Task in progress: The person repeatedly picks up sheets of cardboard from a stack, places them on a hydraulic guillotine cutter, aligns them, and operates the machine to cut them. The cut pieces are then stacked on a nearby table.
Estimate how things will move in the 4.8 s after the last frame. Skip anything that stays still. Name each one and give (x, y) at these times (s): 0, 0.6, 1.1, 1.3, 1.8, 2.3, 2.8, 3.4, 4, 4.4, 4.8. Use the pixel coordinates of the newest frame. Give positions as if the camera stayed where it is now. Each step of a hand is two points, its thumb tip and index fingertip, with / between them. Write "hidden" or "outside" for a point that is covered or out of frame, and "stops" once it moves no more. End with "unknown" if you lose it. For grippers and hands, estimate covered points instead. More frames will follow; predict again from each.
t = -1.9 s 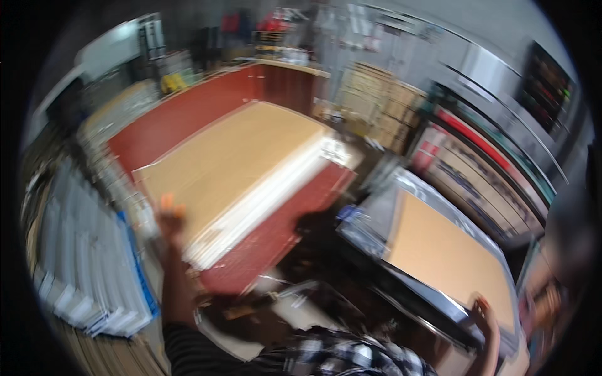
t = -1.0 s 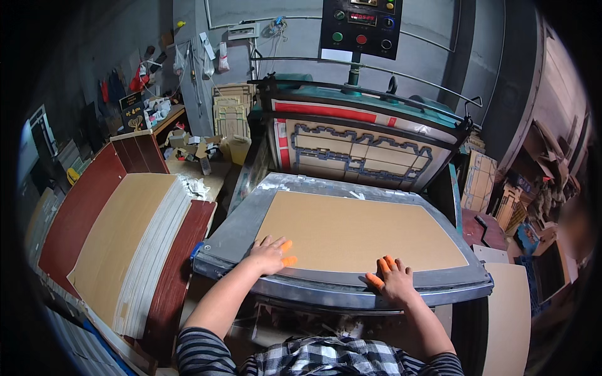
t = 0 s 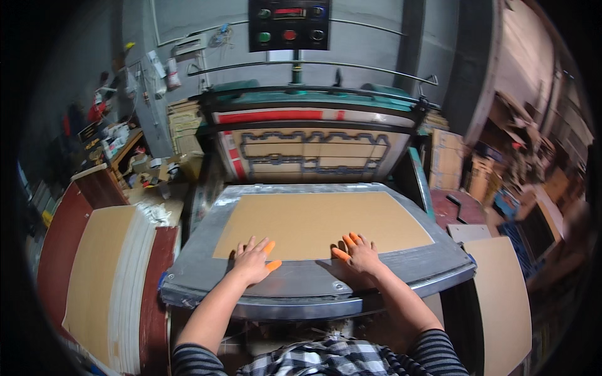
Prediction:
brown cardboard sheet: (318, 225) (324, 224) (309, 221) (303, 225) (314, 224) (314, 224) hidden hidden hidden (322, 223) (316, 258)
left hand: (277, 262)/(267, 244) (278, 270)/(269, 250) (293, 278)/(282, 258) (295, 278)/(284, 258) (292, 279)/(281, 259) (295, 277)/(283, 258) (300, 157)/(293, 139) (332, 240)/(332, 225) (346, 229)/(339, 200) (286, 233)/(274, 207) (281, 321)/(271, 287)
right hand: (339, 252)/(347, 237) (360, 252)/(372, 241) (352, 225)/(362, 211) (340, 191)/(349, 175) (334, 68)/(332, 52) (329, 58)/(327, 31) (447, 239)/(452, 207) (426, 271)/(429, 258) (445, 286)/(448, 272) (442, 293)/(445, 284) (381, 302)/(393, 271)

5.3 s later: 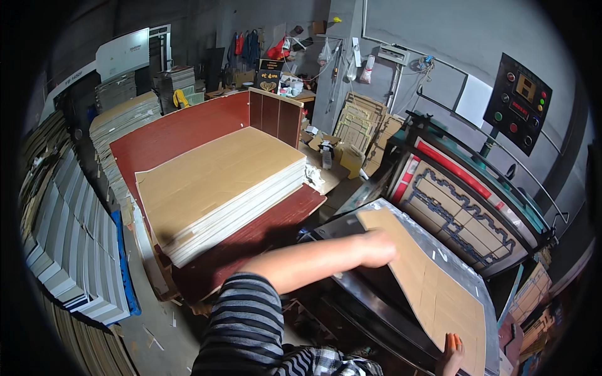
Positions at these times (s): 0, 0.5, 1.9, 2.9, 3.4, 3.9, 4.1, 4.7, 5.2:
brown cardboard sheet: (435, 291) (210, 150) (234, 176) stops
brown cardboard sheet: hidden hidden hidden (482, 283) (440, 281) (436, 273) (436, 273) (439, 278) (431, 271)
left hand: (389, 258)/(384, 256) (125, 178)/(139, 160) (345, 230)/(362, 210) (448, 291)/(470, 268) (385, 285)/(385, 265) (384, 268)/(381, 253) (385, 266)/(382, 249) unknown
right hand: (444, 347)/(450, 333) (307, 192)/(295, 171) unknown

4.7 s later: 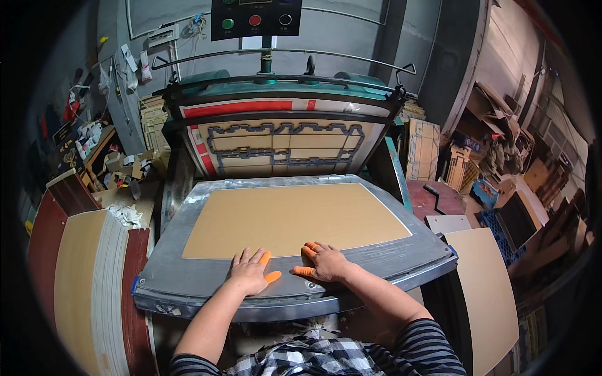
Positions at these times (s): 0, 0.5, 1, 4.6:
brown cardboard sheet: (292, 220) (278, 219) (278, 219) (316, 256)
right hand: (294, 272)/(306, 247) (292, 128)/(297, 95) (291, 45)/(290, 16) (385, 296)/(386, 282)

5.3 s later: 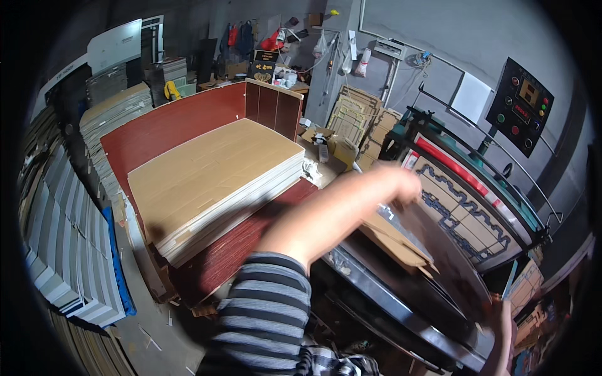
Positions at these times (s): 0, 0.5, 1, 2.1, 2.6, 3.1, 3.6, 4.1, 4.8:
brown cardboard sheet: (433, 246) (175, 167) (197, 203) (201, 179) (192, 156) (200, 172) (199, 170) (201, 171) (198, 175)
cardboard offcut strip: hidden hidden hidden hidden hidden (233, 201) (233, 201) (233, 201) (250, 202)
left hand: (406, 207)/(416, 207) (79, 213)/(85, 186) (150, 276)/(142, 252) (126, 193)/(129, 183) (115, 191)/(114, 183) (125, 209)/(122, 207) (134, 206)/(123, 199) (166, 205)/(151, 194) (182, 191)/(167, 180)
right hand: (485, 303)/(486, 301) (292, 181)/(274, 157) (277, 217)/(264, 207) (275, 183)/(261, 168) (262, 167)/(249, 152) (251, 169)/(242, 158) (259, 173)/(247, 168) (260, 189)/(251, 168) (268, 216)/(275, 191)

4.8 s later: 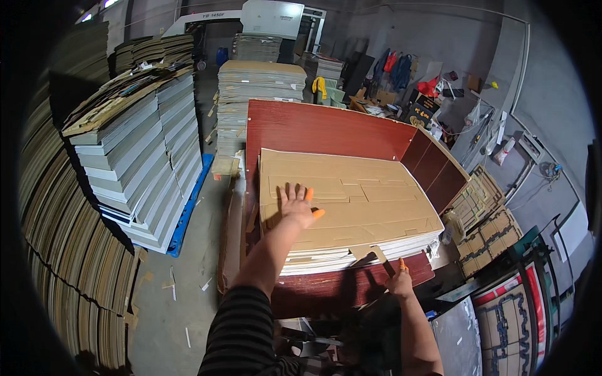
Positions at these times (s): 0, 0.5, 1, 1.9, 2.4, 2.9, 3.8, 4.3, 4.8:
cardboard offcut strip: (376, 256) (378, 268) (384, 259) (417, 265) (498, 272) (400, 198) hidden hidden hidden
left hand: (322, 210)/(309, 188) (301, 209)/(283, 189) (298, 209)/(281, 190) (299, 210)/(282, 191) (297, 210)/(282, 191) (236, 221)/(225, 209) (318, 254)/(309, 224) unknown
right hand: (384, 278)/(404, 258) (388, 266)/(384, 268) (400, 253)/(396, 257) (451, 267)/(446, 268) (516, 282)/(513, 281) (434, 253)/(425, 251) outside unknown

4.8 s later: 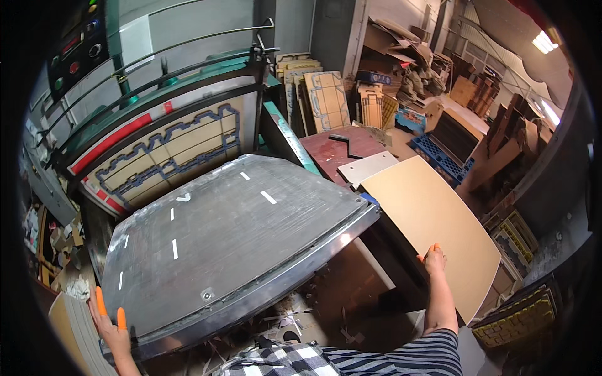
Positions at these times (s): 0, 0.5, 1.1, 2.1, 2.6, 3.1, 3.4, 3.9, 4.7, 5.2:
brown cardboard sheet: (437, 226) (424, 162) (155, 260) (171, 239) (186, 229) (188, 229) (190, 228) (177, 232) (177, 232) hidden
left hand: (116, 310)/(96, 290) (131, 301)/(115, 280) (140, 322)/(117, 303) (153, 294)/(138, 281) (159, 297)/(144, 284) (176, 301)/(158, 283) (174, 298)/(159, 281) (180, 302)/(163, 282) (183, 299)/(165, 281) (113, 176)/(102, 166)
right hand: (416, 259)/(432, 246) (469, 189)/(471, 191) (230, 257)/(223, 251) (228, 249)/(234, 224) (223, 254)/(230, 229) (225, 259)/(232, 233) (225, 255)/(232, 231) (127, 114)/(117, 81) (115, 60)/(112, 42) (201, 194)/(172, 166)

